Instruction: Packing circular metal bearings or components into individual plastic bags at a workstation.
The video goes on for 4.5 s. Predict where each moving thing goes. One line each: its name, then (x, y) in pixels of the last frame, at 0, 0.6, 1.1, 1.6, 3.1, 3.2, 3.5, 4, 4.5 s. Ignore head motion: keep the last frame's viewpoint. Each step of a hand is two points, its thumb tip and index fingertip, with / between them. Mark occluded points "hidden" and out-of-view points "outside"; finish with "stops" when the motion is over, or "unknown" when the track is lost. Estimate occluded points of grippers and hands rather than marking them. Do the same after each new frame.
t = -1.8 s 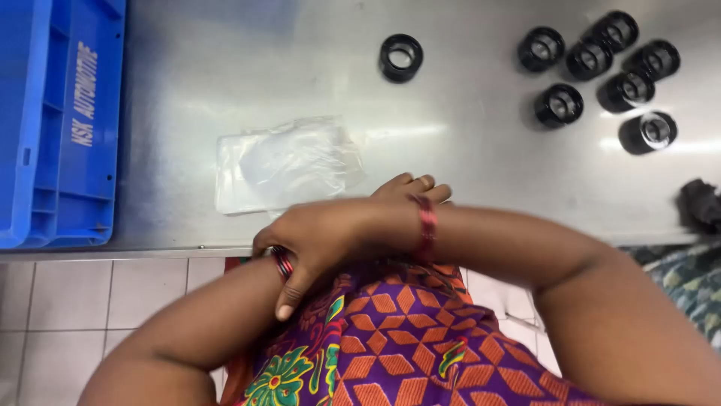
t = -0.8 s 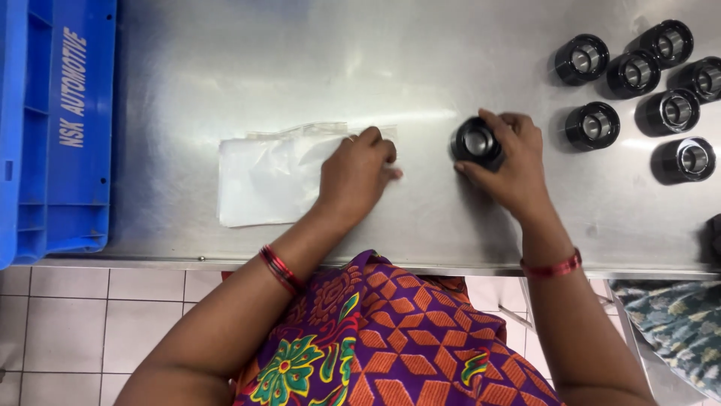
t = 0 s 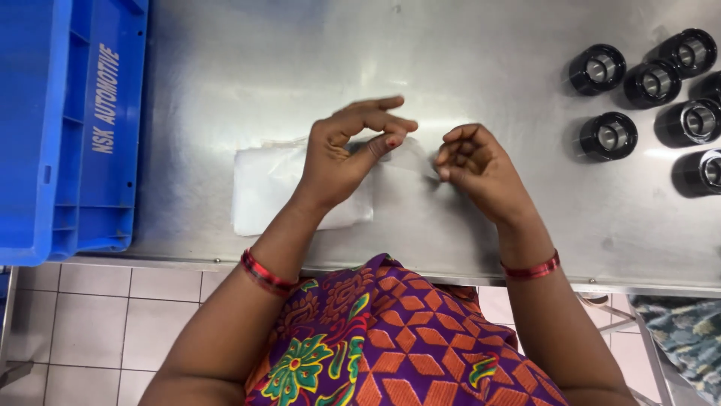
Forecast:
black metal bearing ring: (448, 161) (428, 152) (505, 128) (412, 87) stops
black metal bearing ring: (597, 70) (597, 70) (597, 70) (538, 115) (449, 69) (427, 73) (411, 79) stops
black metal bearing ring: (608, 136) (608, 136) (608, 136) (608, 136) (608, 136) (608, 136) (608, 136) (479, 157) (407, 170)
small clear plastic bag: (403, 156) (433, 165) (508, 127) (416, 85) stops
small clear plastic bag: hidden hidden hidden (366, 171) (446, 68) (425, 73) (413, 77) stops
small clear plastic bag: hidden hidden hidden hidden hidden hidden (373, 176) (375, 172) (401, 155)
left hand: (403, 141)/(407, 136) (401, 174)/(408, 167) (354, 198)/(358, 184) (403, 183)/(398, 181) (385, 184)/(381, 170) (380, 198)/(380, 191) (393, 199)/(389, 191) (401, 178)/(398, 173) (405, 152)/(403, 148)
right hand: (442, 173)/(444, 139) (435, 162)/(424, 147) (491, 154)/(503, 129) (519, 148)/(528, 101) (446, 85)/(450, 74) (445, 82)/(447, 61) (532, 142)/(600, 107) (468, 181)/(491, 121) (409, 210)/(409, 141)

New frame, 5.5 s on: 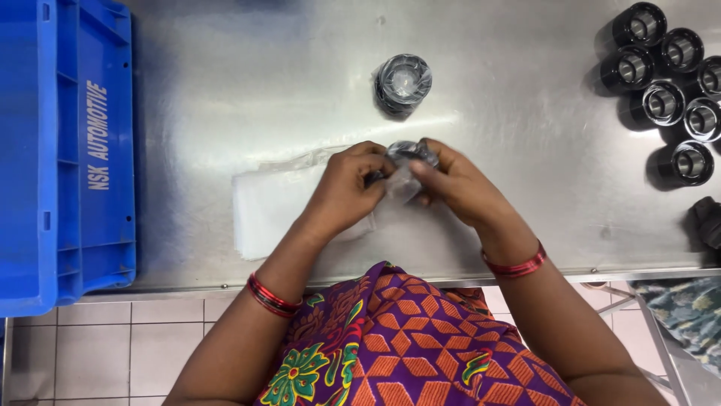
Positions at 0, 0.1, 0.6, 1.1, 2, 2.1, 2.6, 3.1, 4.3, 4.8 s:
black metal bearing ring: (410, 161) (418, 126) (401, 77) (375, 8) stops
black metal bearing ring: (640, 26) (640, 26) (640, 26) (640, 26) (412, 175) (385, 169) (346, 166) (387, 168) (458, 104) (458, 104)
black metal bearing ring: (626, 70) (626, 70) (626, 70) (626, 70) (626, 70) (626, 70) (626, 70) (626, 70) (556, 136) (463, 191)
small clear plastic bag: (406, 173) (410, 134) (399, 78) (375, 10) stops
small clear plastic bag: hidden hidden hidden (354, 185) (351, 168) (345, 167) (341, 170) (409, 167) (460, 103) (460, 103)
left hand: (393, 183)/(395, 172) (394, 177)/(393, 157) (336, 210)/(338, 196) (368, 222)/(373, 210) (386, 178)/(383, 173) (384, 170)/(379, 166) (359, 157)/(355, 151) (398, 183)/(392, 173) (383, 185)/(383, 183) (393, 182)/(393, 182)
right hand: (410, 164)/(404, 156) (412, 131)/(419, 127) (389, 128)/(404, 38) (453, 19)/outside (407, 176)/(411, 145) (413, 169)/(412, 141) (371, 170)/(370, 148) (381, 168)/(391, 150) (531, 165)/(557, 114) (457, 224)/(457, 164)

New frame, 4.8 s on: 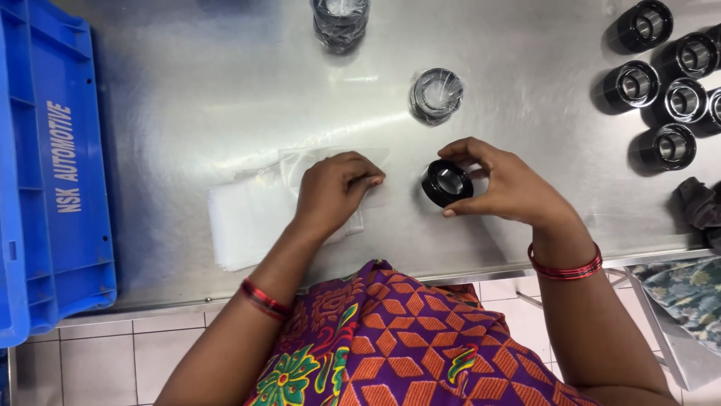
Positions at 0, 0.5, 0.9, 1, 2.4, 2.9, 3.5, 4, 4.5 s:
black metal bearing ring: (447, 183) (399, 184) (431, 160) (440, 162) (326, 183) (380, 159) (400, 167) (455, 87) (411, 31)
black metal bearing ring: (644, 25) (644, 25) (644, 25) (644, 25) (644, 25) (644, 25) (644, 25) (644, 25) (628, 16)
small clear plastic bag: (335, 175) (335, 175) (318, 185) (319, 186) (306, 184) (361, 156) (404, 180) (456, 86) (411, 30)
left hand: (379, 179)/(379, 178) (379, 190)/(378, 183) (371, 195)/(370, 192) (370, 191)/(367, 187) (344, 176)/(342, 175) (350, 136)/(348, 138) (388, 189)/(386, 178) (325, 213)/(328, 198) (357, 219)/(362, 211)
right hand: (446, 215)/(443, 155) (404, 202)/(406, 156) (424, 190)/(437, 133) (432, 191)/(448, 137) (377, 216)/(370, 169) (381, 180)/(391, 124) (421, 157)/(400, 165) (427, 134)/(468, 63) (581, 36)/outside

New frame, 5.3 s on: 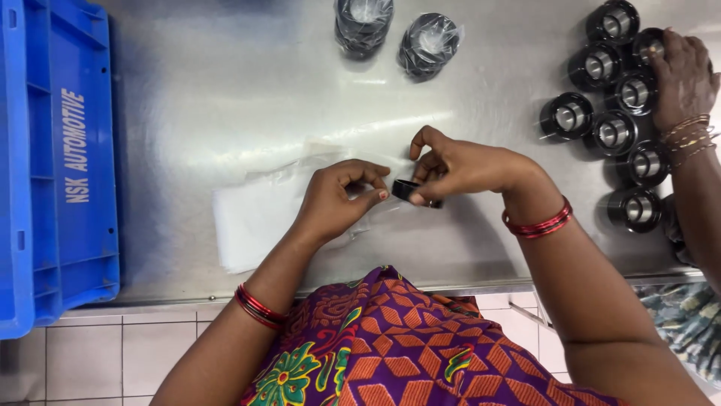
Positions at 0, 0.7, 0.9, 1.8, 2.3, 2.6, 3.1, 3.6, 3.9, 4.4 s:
black metal bearing ring: (412, 192) (345, 160) (343, 160) (389, 151) (438, 27) stops
black metal bearing ring: (595, 65) (595, 65) (595, 65) (595, 65) (595, 65) (538, 102) (456, 153) (406, 193) (376, 176) (401, 155)
small clear plastic bag: (351, 175) (336, 163) (334, 164) (394, 162) (435, 26) stops
small clear plastic bag: hidden hidden hidden hidden hidden (334, 193) (349, 176) (349, 180) (344, 170) (410, 153)
left hand: (381, 193)/(378, 188) (330, 148)/(330, 149) (322, 147)/(322, 146) (381, 183)/(381, 172) (357, 196)/(358, 177) (352, 214)/(353, 208) (381, 174)/(379, 176) (381, 194)/(377, 188) (363, 180)/(355, 178) (370, 156)/(368, 159)
right hand: (413, 199)/(414, 159) (386, 172)/(382, 171) (374, 168)/(370, 175) (398, 158)/(395, 150) (455, 40)/(454, 21) (470, 67)/outside (457, 185)/(443, 135) (409, 198)/(413, 162) (399, 197)/(391, 166) (409, 205)/(410, 119)

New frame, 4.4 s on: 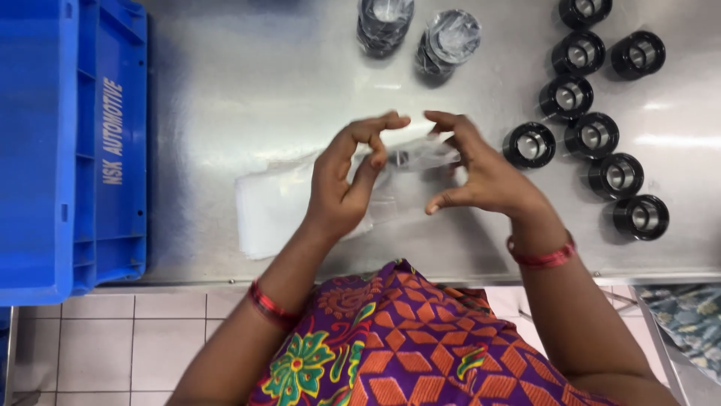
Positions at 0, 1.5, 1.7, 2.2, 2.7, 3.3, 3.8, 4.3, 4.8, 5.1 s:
black metal bearing ring: (415, 156) (414, 95) stops
black metal bearing ring: (530, 145) (472, 200) (426, 200) (379, 187) (475, 148) (475, 148) (442, 182) (391, 187) (396, 173) (394, 176)
small clear plastic bag: (421, 155) (413, 92) stops
small clear plastic bag: hidden (387, 185) (380, 179) (352, 186) (330, 170) (350, 175) (380, 184) (394, 204) (403, 178) (400, 182)
left hand: (385, 156)/(383, 158) (405, 201)/(405, 195) (407, 204)/(402, 199) (374, 195)/(371, 192) (369, 177)/(363, 173) (375, 183)/(370, 179) (397, 191)/(392, 184) (398, 172)/(393, 171) (400, 214)/(400, 202) (386, 197)/(385, 184)
right hand: (420, 206)/(424, 121) (468, 222)/(460, 169) (430, 204)/(432, 169) (388, 192)/(386, 173) (482, 180)/(482, 169) (411, 203)/(433, 189) (441, 200)/(440, 144) (399, 226)/(393, 159) (389, 184)/(400, 163) (412, 170)/(397, 165)

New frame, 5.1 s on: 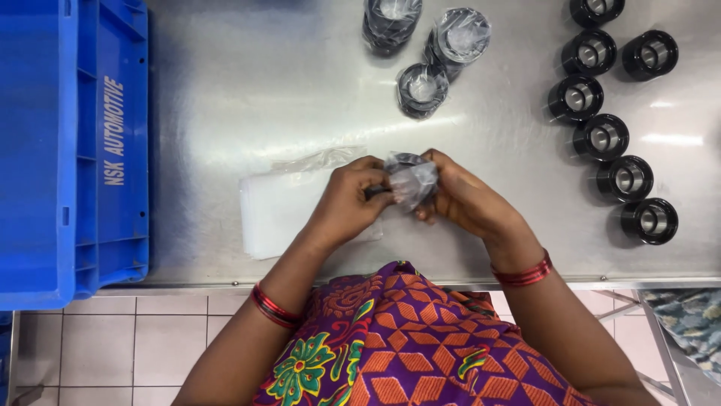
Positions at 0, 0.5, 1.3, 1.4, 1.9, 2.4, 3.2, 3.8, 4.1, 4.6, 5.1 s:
black metal bearing ring: (406, 176) (445, 83) (429, 89) stops
black metal bearing ring: (576, 99) (576, 99) (466, 189) (447, 198) (393, 179) (420, 169) (446, 92) (433, 81) stops
black metal bearing ring: (589, 53) (589, 53) (589, 53) (589, 53) (589, 53) (589, 53) (589, 53) (573, 70) (503, 150) (429, 197) (389, 186)
small clear plastic bag: (411, 182) (446, 83) (430, 88) (430, 88) (430, 88) (430, 88) (430, 88) (430, 88) hidden hidden hidden
small clear plastic bag: hidden (361, 199) (384, 185) (383, 186) (364, 179) (427, 190) (440, 91) (431, 81) stops
left hand: (396, 196)/(396, 183) (378, 213)/(378, 208) (402, 192)/(401, 188) (404, 196)/(403, 191) (385, 179)/(379, 177) (419, 157)/(414, 157) (388, 185)/(389, 158) (406, 218)/(404, 208) (398, 183)/(395, 184) (400, 197)/(398, 193) (384, 193)/(378, 187)
right hand: (423, 170)/(408, 164) (457, 112)/(461, 81) (463, 209)/(466, 145) (451, 213)/(444, 153) (411, 193)/(408, 171) (439, 231)/(417, 139) (444, 114)/(440, 98) (547, 90)/(591, 59) (484, 172)/(508, 125) (431, 207)/(431, 172) (404, 196)/(400, 178)

